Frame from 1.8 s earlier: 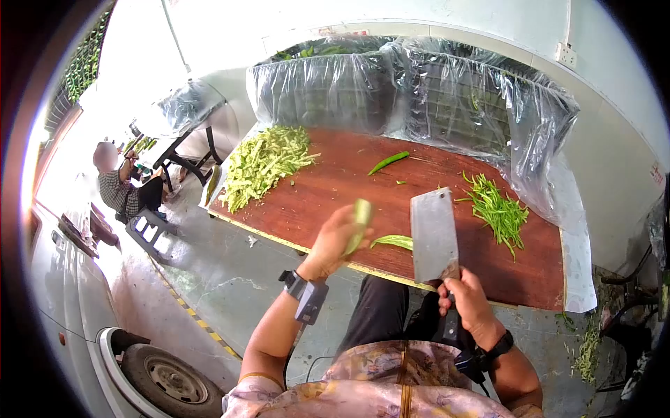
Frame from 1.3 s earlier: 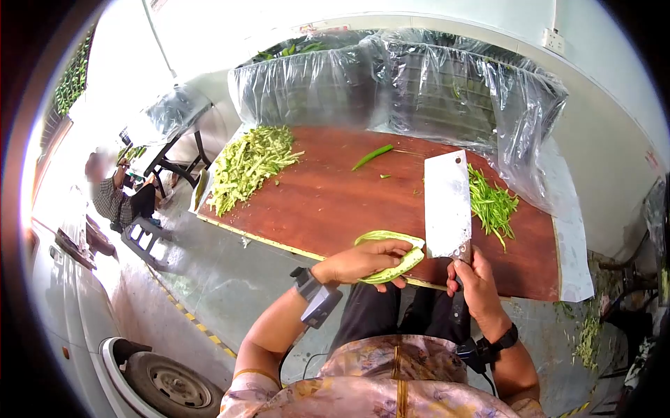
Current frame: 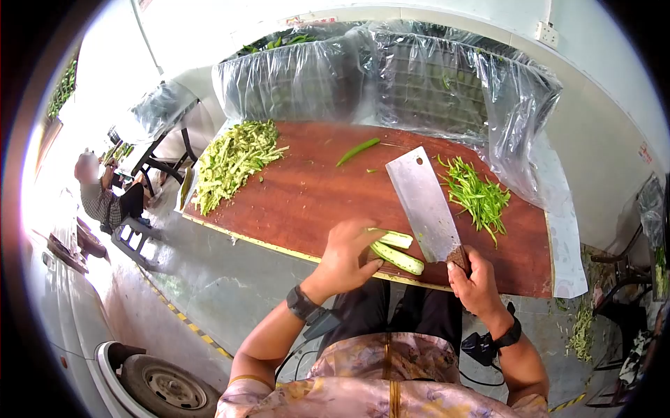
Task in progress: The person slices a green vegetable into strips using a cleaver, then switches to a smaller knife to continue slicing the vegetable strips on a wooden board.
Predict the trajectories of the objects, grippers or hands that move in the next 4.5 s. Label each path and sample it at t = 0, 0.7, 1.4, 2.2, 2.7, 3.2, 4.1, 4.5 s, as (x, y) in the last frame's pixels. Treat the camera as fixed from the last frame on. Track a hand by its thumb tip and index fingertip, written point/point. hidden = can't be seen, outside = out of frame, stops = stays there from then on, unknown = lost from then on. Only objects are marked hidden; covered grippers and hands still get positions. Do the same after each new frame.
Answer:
steel cleaver: (425, 209) (408, 212) (396, 213) (386, 210) (366, 201) (370, 202) (417, 193) (452, 212)
large green pepper half: (389, 237) (387, 239) (383, 237) (365, 223) stops
left hand: (375, 259)/(385, 234) (374, 253)/(369, 222) (373, 249)/(367, 223) (369, 252)/(370, 247) (368, 254)/(369, 249) (368, 254)/(369, 249) (387, 263)/(387, 258) (394, 268)/(396, 261)
right hand: (449, 260)/(452, 259) (441, 262)/(441, 252) (428, 259)/(428, 251) (418, 257)/(418, 249) (397, 247)/(397, 237) (400, 240)/(401, 239) (436, 248)/(434, 248) (452, 260)/(450, 262)

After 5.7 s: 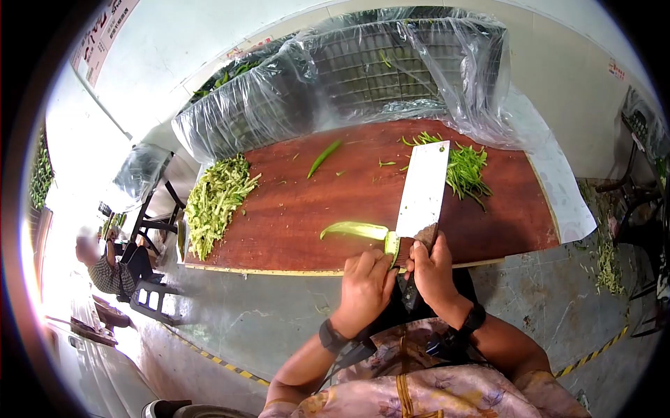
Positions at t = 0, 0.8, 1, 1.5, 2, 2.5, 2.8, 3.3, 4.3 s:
steel cleaver: (423, 195) (396, 183) (363, 241) (366, 253) (349, 249) (346, 249) (339, 246) (334, 242) (276, 240)
large green pepper half: (392, 249) (320, 238) (287, 237) (296, 243) (294, 236) (296, 236) (285, 240) (281, 243) hidden
left hand: (392, 269)/(391, 255) (328, 260)/(323, 251) (298, 251)/(289, 242) (310, 272)/(303, 264) stops
right hand: (414, 240)/(418, 239) (418, 249)/(414, 218) (418, 285)/(403, 254) (424, 299)/(397, 272) (406, 292)/(379, 271) (403, 296)/(376, 270) (395, 292)/(368, 267) (390, 284)/(362, 261) (321, 262)/(300, 246)

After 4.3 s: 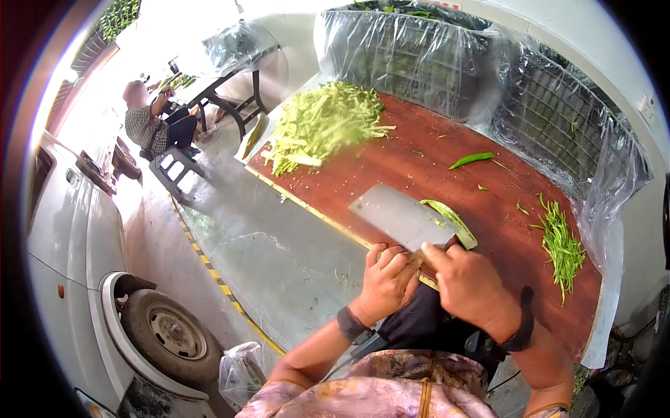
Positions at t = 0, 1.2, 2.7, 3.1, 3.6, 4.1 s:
steel cleaver: (405, 219) (468, 245) (411, 214) (450, 195) (462, 231) (445, 261)
left hand: (415, 270)/(418, 258) (419, 273)/(424, 253) (415, 272)/(420, 252) (388, 248)/(407, 226) (394, 242)/(381, 221) (390, 266)/(397, 254)
right hand: (442, 274)/(429, 244) (502, 309)/(487, 278) (447, 271)/(433, 244) (485, 259)/(475, 225) (491, 296)/(483, 263) (477, 320)/(466, 289)

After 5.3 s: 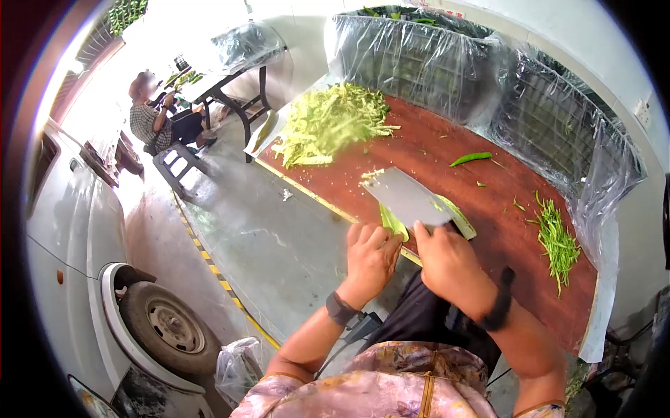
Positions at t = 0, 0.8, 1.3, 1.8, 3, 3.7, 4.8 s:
steel cleaver: (408, 200) (535, 208) (496, 239) (450, 234) (448, 230) (412, 176) (455, 242)
large green pepper half: (392, 222) (454, 173) (467, 184) stops
large green pepper half: (457, 215) (457, 215) (423, 205) (399, 203) (390, 206) (395, 212) (400, 204)
left hand: (397, 243)/(402, 235) (453, 184)/(456, 174) (412, 224)/(409, 220) (419, 253)/(415, 240) (417, 251)/(416, 240) (411, 251)/(415, 234) (421, 259)/(417, 244)
right hand: (425, 249)/(425, 237) (542, 275)/(549, 242) (510, 302)/(511, 270) (477, 294)/(468, 263) (474, 287)/(463, 257) (441, 226)/(430, 198) (482, 301)/(473, 270)

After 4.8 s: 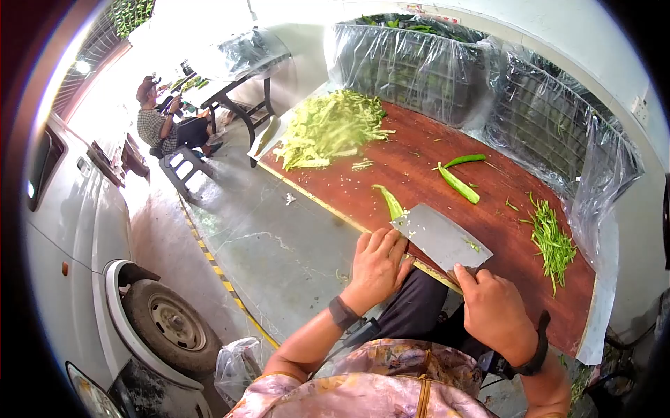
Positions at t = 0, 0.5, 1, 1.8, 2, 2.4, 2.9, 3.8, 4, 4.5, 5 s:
steel cleaver: (442, 238) (428, 224) (387, 189) (492, 258) (501, 257) (518, 247) (515, 236) (494, 289) (494, 290) (491, 289) (485, 280)
large green pepper half: (393, 205) (380, 200) (391, 219) (418, 200) (399, 186) stops
slender green chili: (465, 159) (465, 159) (465, 159) (465, 159) (465, 159) (460, 153) (462, 227) (464, 251) (461, 250) stops
left hand: (411, 256)/(407, 241) (406, 250)/(404, 237) (402, 247)/(404, 233) (423, 195)/(424, 185) (457, 173)/(463, 165) (452, 161)/(452, 158) (443, 227)/(458, 215) (462, 275)/(475, 250) (460, 273)/(472, 249) (466, 270)/(476, 246) (456, 263)/(467, 239)
right hand: (470, 297)/(460, 266) (454, 281)/(444, 251) (411, 230)/(407, 218) (516, 316)/(513, 285) (523, 309)/(522, 282) (535, 294)/(535, 274) (525, 276)/(520, 268) (492, 331)/(487, 332) (492, 331)/(488, 333) (488, 325)/(481, 329) (482, 326)/(475, 324)

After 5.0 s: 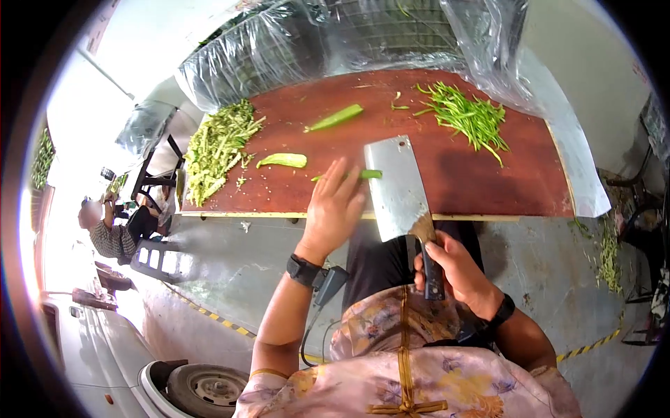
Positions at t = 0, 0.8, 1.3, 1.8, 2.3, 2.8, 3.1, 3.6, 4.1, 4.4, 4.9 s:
steel cleaver: (398, 191) (368, 188) (345, 188) (345, 187) (363, 155) (341, 180) (337, 196) (320, 193) (319, 192) (318, 190) (309, 191)
slender green chili: (350, 175) (346, 175) (344, 173) (348, 176) (284, 180) (282, 186) (281, 187) (271, 190) stops
slender green chili half: hidden hidden (371, 177) (371, 177) (371, 177) (349, 160) (335, 160) stops
left hand: (358, 193)/(356, 165) (334, 195)/(323, 166) (334, 197)/(321, 170) (330, 182)/(329, 174) (286, 195)/(288, 189) (300, 215)/(296, 201) (303, 217)/(297, 205) stops
right hand: (424, 239)/(419, 240) (395, 230)/(389, 232) (366, 230)/(363, 230) (364, 233)/(362, 227) (398, 219)/(391, 196) (407, 232)/(388, 196) (400, 247)/(377, 216) (373, 245)/(358, 218) (375, 239)/(359, 215) (384, 236)/(359, 213) (363, 233)/(348, 211)

